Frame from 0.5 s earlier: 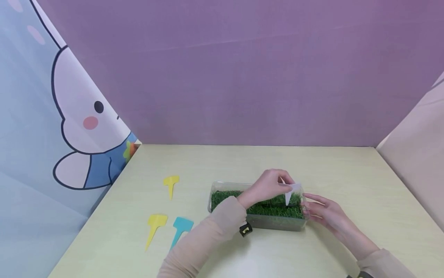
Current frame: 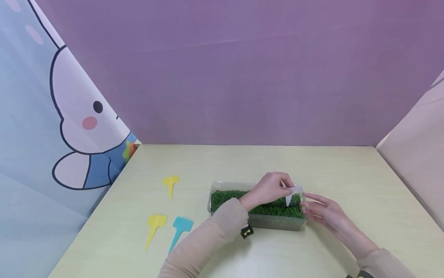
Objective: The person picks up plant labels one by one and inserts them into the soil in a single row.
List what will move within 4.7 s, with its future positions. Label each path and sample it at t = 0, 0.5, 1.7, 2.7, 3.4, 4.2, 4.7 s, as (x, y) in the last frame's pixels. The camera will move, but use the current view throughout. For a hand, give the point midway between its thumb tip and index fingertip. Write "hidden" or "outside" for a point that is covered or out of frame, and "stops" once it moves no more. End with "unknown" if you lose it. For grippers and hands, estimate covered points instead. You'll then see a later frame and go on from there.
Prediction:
left hand: (292, 192) (291, 193) (293, 198) (295, 198) (285, 197) (261, 198) (249, 200)

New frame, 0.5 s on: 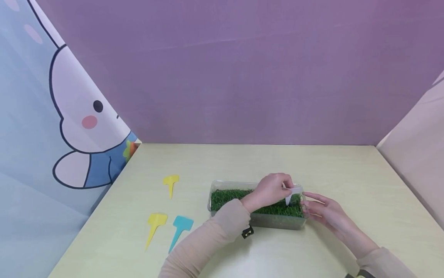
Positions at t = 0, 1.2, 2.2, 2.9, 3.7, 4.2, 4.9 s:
left hand: (291, 192) (292, 197) (295, 197) (285, 196) (261, 197) (249, 199) (228, 204)

